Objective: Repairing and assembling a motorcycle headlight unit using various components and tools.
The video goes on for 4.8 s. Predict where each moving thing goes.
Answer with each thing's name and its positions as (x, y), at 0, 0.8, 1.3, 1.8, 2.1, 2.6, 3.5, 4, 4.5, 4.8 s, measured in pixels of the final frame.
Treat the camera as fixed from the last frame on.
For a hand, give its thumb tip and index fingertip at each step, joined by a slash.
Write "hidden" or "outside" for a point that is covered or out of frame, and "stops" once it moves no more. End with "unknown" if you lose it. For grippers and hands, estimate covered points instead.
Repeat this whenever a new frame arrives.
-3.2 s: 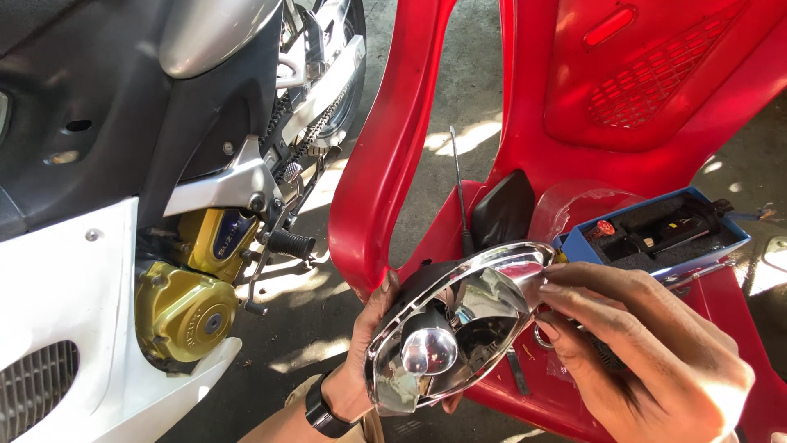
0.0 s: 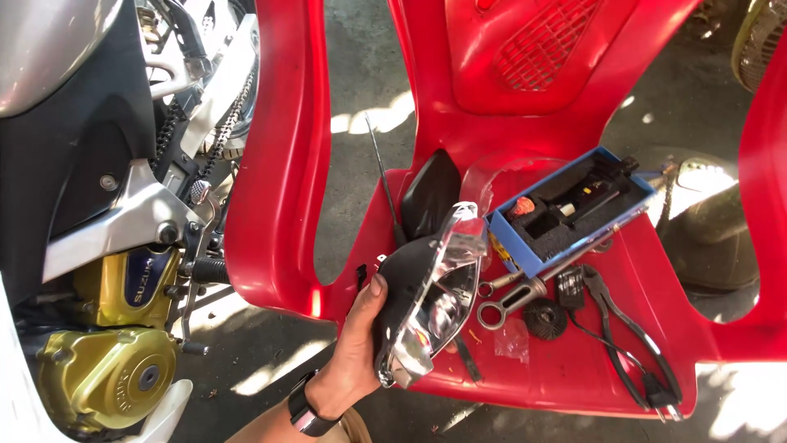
black and chrome headlight reflector housing: (424, 298) (428, 311) (453, 331) (461, 333) (453, 332) (413, 305) (418, 307) (432, 322) (441, 342) (443, 349)
LED projector bulb: (440, 308) (459, 333) (489, 350) (503, 360) (504, 358) (590, 379) (544, 388) (508, 386) (500, 387) (492, 386)
left hand: (371, 280)/(427, 273) (392, 296)/(428, 296) (439, 328)/(458, 317) (454, 330)/(461, 320) (430, 322)/(428, 317) (358, 297)/(418, 288) (370, 312)/(402, 293) (383, 308)/(423, 304) (395, 306)/(441, 327) (406, 310)/(442, 334)
right hand: outside/(658, 380) (441, 346)/(455, 283) (455, 366)/(464, 311) (454, 367)/(473, 313) (471, 370)/(483, 321) (554, 390)/(600, 335) (514, 390)/(559, 336) (474, 389)/(508, 332) (477, 402)/(495, 324) (478, 401)/(489, 329)

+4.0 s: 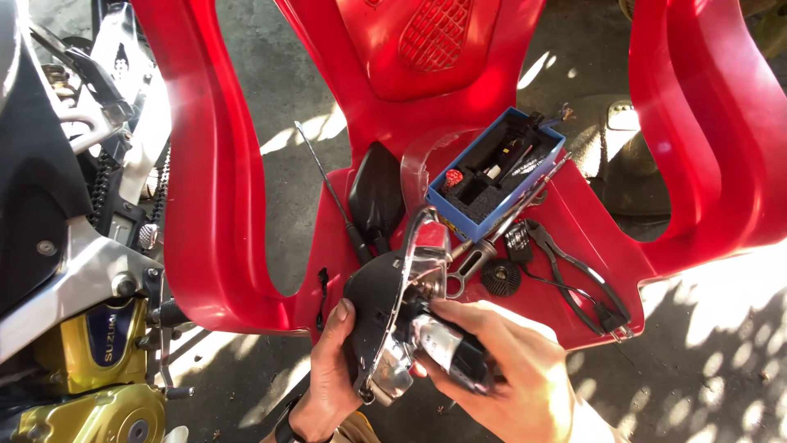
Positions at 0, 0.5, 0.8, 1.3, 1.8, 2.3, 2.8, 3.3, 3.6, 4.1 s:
black and chrome headlight reflector housing: (391, 308) (400, 324) (403, 331) (396, 326) (395, 323) (299, 318) (307, 282) (324, 278) (325, 269) (319, 272)
LED projector bulb: (449, 347) (440, 349) (437, 351) (423, 335) (418, 335) (301, 334) (332, 307) (347, 311) (349, 294) (340, 310)
clear plastic headlight lens: (433, 166) (433, 166) (433, 166) (433, 166) (433, 166) (433, 166) (434, 177) (423, 181) (390, 204) (398, 190)
blue box with foam insert: (497, 172) (497, 172) (497, 172) (497, 172) (497, 172) (497, 172) (497, 172) (489, 179) (505, 212) (525, 229)
left hand: (339, 303)/(381, 293) (348, 299)/(399, 310) (359, 301)/(401, 317) (348, 301)/(407, 313) (347, 306)/(399, 311) (227, 345)/(298, 287) (252, 327)/(317, 279) (269, 324)/(319, 287) (269, 304)/(332, 262) (261, 313)/(296, 273)
right hand: (421, 358)/(439, 297) (426, 369)/(421, 291) (431, 369)/(423, 298) (417, 367)/(427, 295) (410, 364)/(411, 296) (600, 265)/(591, 263) (441, 255)/(431, 217) (421, 234)/(422, 226) (423, 247)/(431, 224) (429, 248)/(433, 217)

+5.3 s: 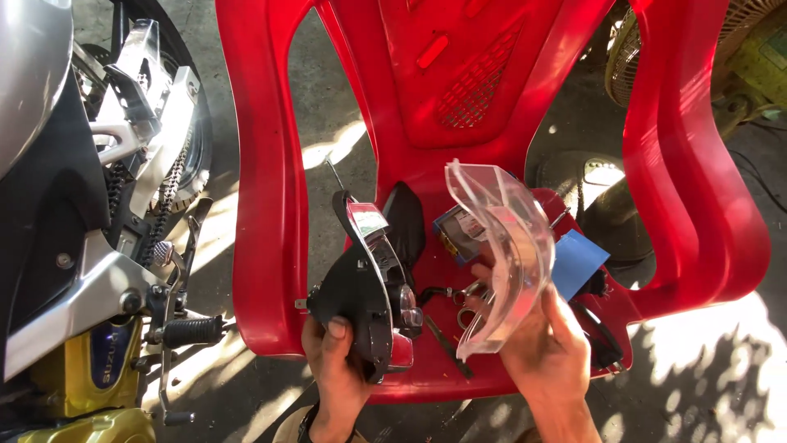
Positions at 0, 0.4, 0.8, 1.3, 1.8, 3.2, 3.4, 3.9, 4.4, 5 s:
black and chrome headlight reflector housing: (363, 289) (376, 292) (397, 291) (410, 295) (409, 297) (402, 296) (400, 296) (401, 294) (381, 282) (361, 309)
LED projector bulb: (403, 310) (418, 313) (439, 309) hidden hidden hidden hidden hidden (417, 295) (349, 342)
clear plastic headlight lens: (504, 256) (511, 271) (494, 293) (473, 287) (472, 287) (460, 284) (460, 284) (459, 286) (566, 285) (523, 306)
left hand: (336, 323)/(346, 291) (357, 325)/(353, 277) (385, 325)/(367, 278) (407, 327)/(380, 275) (408, 327)/(380, 274) (398, 320)/(375, 275) (401, 317)/(375, 271) (399, 315)/(375, 273) (359, 305)/(364, 275) (310, 313)/(394, 254)
right hand: (553, 290)/(516, 250) (565, 296)/(513, 252) (529, 312)/(494, 258) (500, 320)/(479, 275) (500, 322)/(478, 275) (489, 317)/(475, 275) (484, 323)/(476, 281) (485, 321)/(475, 282) (578, 346)/(543, 259) (509, 310)/(577, 286)

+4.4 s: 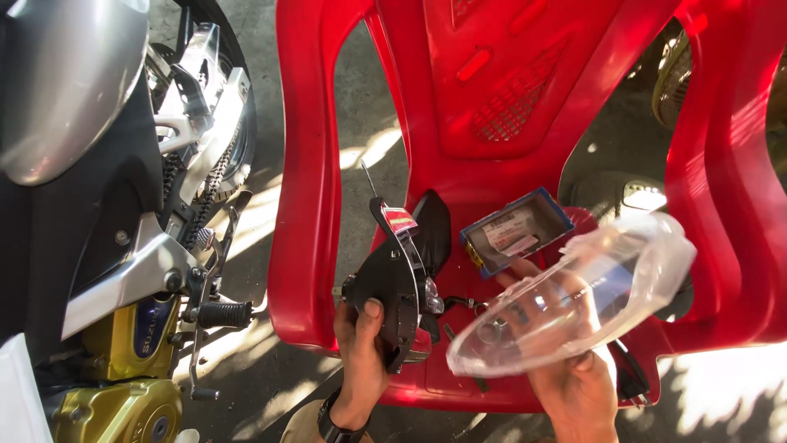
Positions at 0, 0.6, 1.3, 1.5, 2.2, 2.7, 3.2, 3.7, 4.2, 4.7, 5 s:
black and chrome headlight reflector housing: (393, 283) (372, 306) (376, 294) (376, 301) (395, 295) (411, 294) (429, 300) (430, 291) (435, 296) (418, 299) (419, 298)
LED projector bulb: (427, 299) (359, 337) (363, 326) (365, 336) (389, 315) hidden hidden hidden (437, 333) (433, 329) (435, 326)
clear plastic headlight lens: (575, 299) (531, 315) (448, 307) (448, 308) (502, 289) (491, 299) (480, 298) (481, 300) (454, 316) (424, 315) (421, 311)
left hand: (371, 303)/(376, 275) (325, 305)/(409, 256) (326, 343)/(410, 307) (326, 330)/(386, 305) (332, 297)/(397, 263) (399, 327)/(392, 280) (431, 338)/(408, 271) (437, 349)/(399, 262) (376, 310)/(424, 285) (361, 304)/(414, 284) (363, 305)/(418, 284)
right hand: (584, 361)/(555, 274) (517, 321)/(587, 302) (493, 326)/(471, 289) (477, 335)/(466, 278) (542, 321)/(530, 276) (525, 336)/(525, 285) (495, 343)/(509, 284) (479, 371)/(524, 290) (458, 370)/(519, 333) (445, 361)/(473, 306) (440, 354)/(481, 300)

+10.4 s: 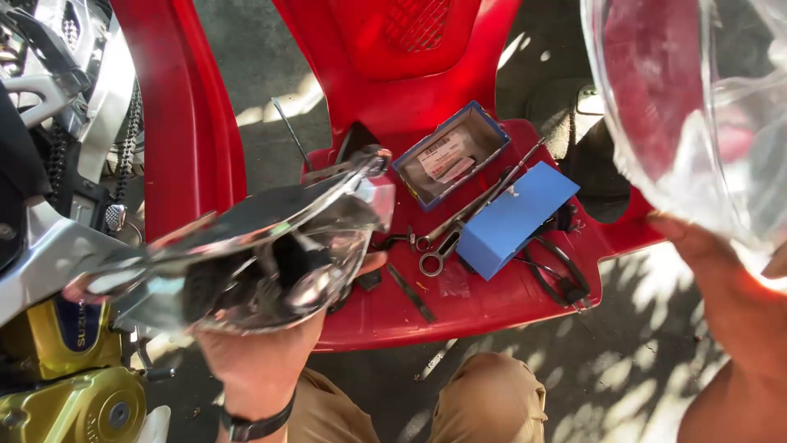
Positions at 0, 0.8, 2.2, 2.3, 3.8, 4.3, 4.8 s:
black and chrome headlight reflector housing: (252, 252) (309, 259) (378, 252) (378, 247) (397, 258) (374, 243) (424, 234)
LED projector bulb: (301, 277) (346, 279) (389, 273) (397, 274) hidden (545, 284) (552, 297)
clear plastic headlight lens: (695, 123) (430, 117) (449, 124) stops
left hand: (182, 269)/(265, 211) (272, 275)/(319, 241) (336, 258)/(384, 220) (340, 261)/(385, 220) (371, 241)/(407, 242) (397, 258)/(352, 199) (440, 261)/(412, 192)
right hand: (672, 260)/(700, 227) (464, 146)/(455, 83) (385, 300)/(398, 238) (386, 294)/(397, 240) (406, 293)/(403, 245) (520, 312)/(561, 243) (528, 326)/(566, 263)

